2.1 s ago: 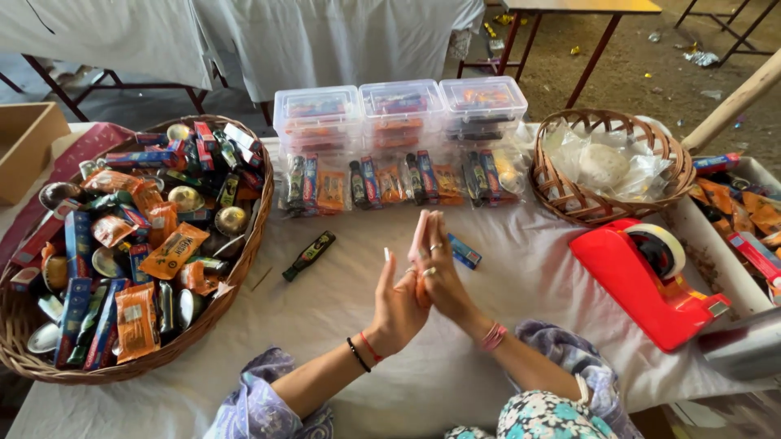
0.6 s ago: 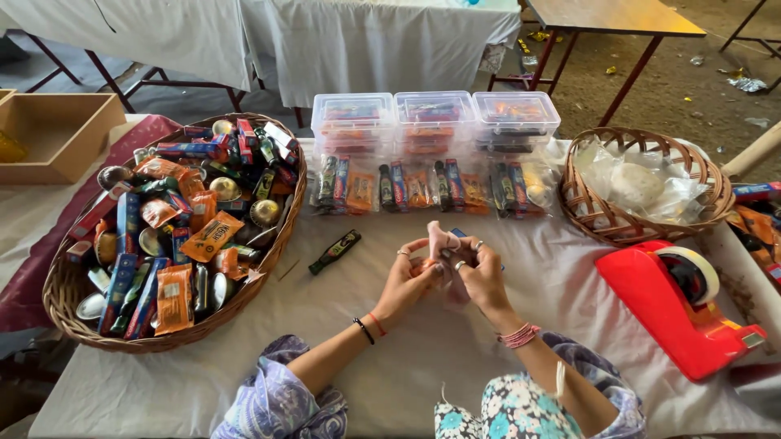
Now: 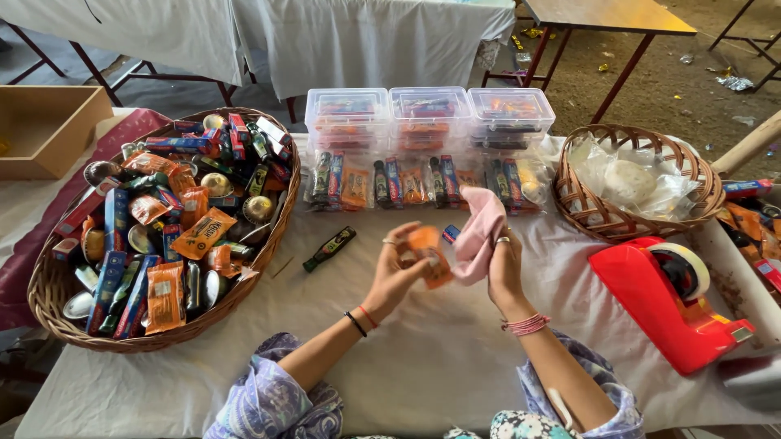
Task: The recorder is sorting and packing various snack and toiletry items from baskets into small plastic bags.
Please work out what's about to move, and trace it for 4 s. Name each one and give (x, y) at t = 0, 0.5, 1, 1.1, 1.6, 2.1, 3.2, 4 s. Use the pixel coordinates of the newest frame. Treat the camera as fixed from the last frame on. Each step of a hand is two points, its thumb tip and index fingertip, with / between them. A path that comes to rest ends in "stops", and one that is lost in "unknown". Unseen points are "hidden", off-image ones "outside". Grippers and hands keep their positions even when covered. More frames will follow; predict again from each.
pink cloth: (478, 232) (450, 233) (424, 249) (427, 246) (397, 237) (461, 213) (457, 246) (456, 224)
orange soap packet: (430, 256) (428, 261) (398, 242) (401, 244) (419, 254) (438, 264) (471, 241) (471, 241)
small dark green bottle: (330, 248) (330, 248) (330, 248) (330, 248) (330, 248) (330, 248) (330, 248) (417, 245)
left hand: (432, 260)/(416, 224) (436, 269)/(426, 245) (411, 249)/(401, 233) (416, 254)/(413, 239) (405, 244)/(430, 246) (432, 266)/(440, 249) (408, 239)/(391, 233) (416, 249)/(412, 230)
right hand: (501, 226)/(486, 229) (453, 246)/(453, 241) (448, 262)/(437, 244) (448, 251)/(441, 243) (427, 272)/(428, 257) (463, 242)/(466, 232) (468, 238)/(467, 229) (453, 260)/(451, 241)

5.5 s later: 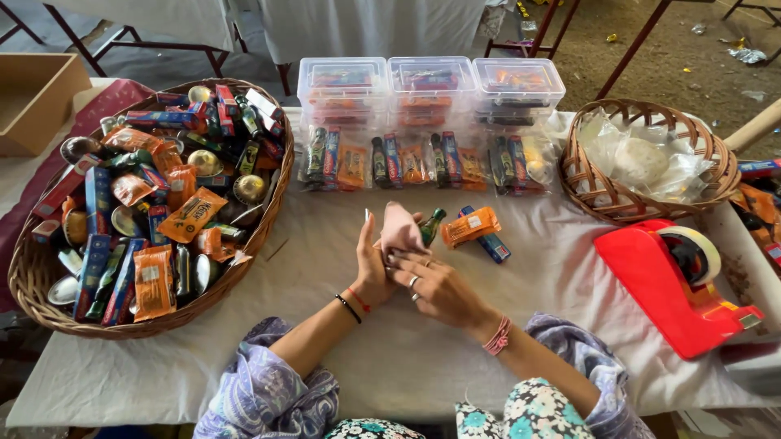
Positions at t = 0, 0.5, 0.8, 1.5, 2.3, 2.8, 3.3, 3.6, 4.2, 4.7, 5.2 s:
pink cloth: (400, 233) (449, 223) (416, 208) (440, 210) (402, 229) (413, 219) (426, 213) (454, 203) (445, 227) (452, 233) (433, 248)
small dark green bottle: (427, 230) (428, 253) (424, 253) (415, 253) (432, 225) (428, 239) (424, 253) (422, 261) (437, 228) (445, 263) (418, 248)
left hand: (365, 216)/(420, 221) (425, 247)/(434, 228) (400, 233)/(416, 230) (406, 233)/(425, 232) (382, 223)/(423, 232) (408, 234)/(426, 235) (399, 231)/(423, 228) (420, 238)/(434, 241) (441, 255)/(431, 215) (456, 298)/(442, 222) (446, 286)/(416, 217)
right hand: (424, 283)/(395, 262) (457, 229)/(451, 216) (426, 255)/(413, 244) (439, 244)/(435, 226) (409, 280)/(395, 261) (424, 268)/(413, 250) (432, 257)/(421, 231) (438, 246)/(436, 208) (440, 240)/(450, 207) (453, 234)/(447, 227) (428, 258)/(431, 232)

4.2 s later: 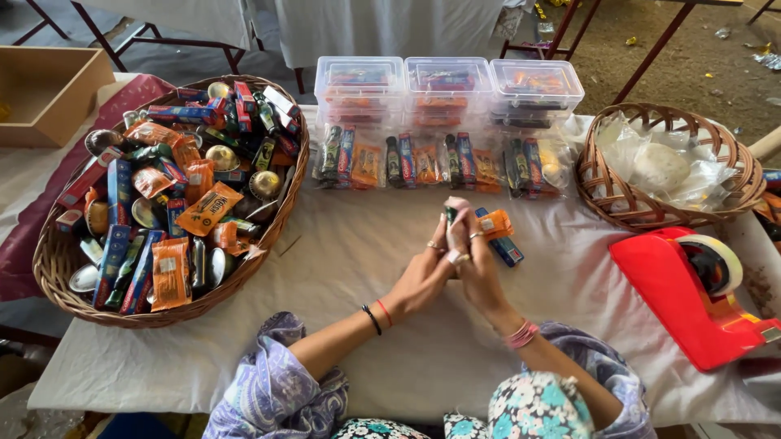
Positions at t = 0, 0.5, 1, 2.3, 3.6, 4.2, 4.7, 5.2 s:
pink cloth: (458, 226) (465, 232) (445, 246) (455, 250) (451, 262) (451, 251) (475, 228) (530, 221)
small dark green bottle: (450, 226) (458, 261) (431, 245) (429, 232) (439, 238) (424, 223) (445, 242) (438, 224)
left hand: (454, 253)/(444, 213) (467, 297)/(455, 220) (458, 285)/(429, 215) (449, 253)/(418, 206) (460, 293)/(434, 212) (445, 252)/(399, 202) (453, 279)/(429, 209) (464, 276)/(458, 227)
right hand: (453, 239)/(463, 206) (466, 233)/(459, 226) (440, 256)/(444, 230) (457, 245)/(450, 233) (449, 248)/(444, 223) (450, 239)/(442, 232) (497, 223)/(497, 213) (552, 202)/(546, 188)

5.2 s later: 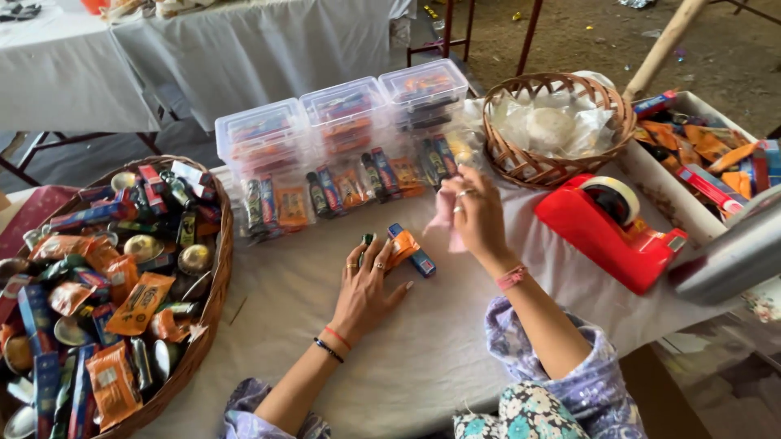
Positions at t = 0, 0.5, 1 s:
right hand: (460, 192)/(450, 182) (483, 165)/(478, 158) (583, 93)/(588, 92)

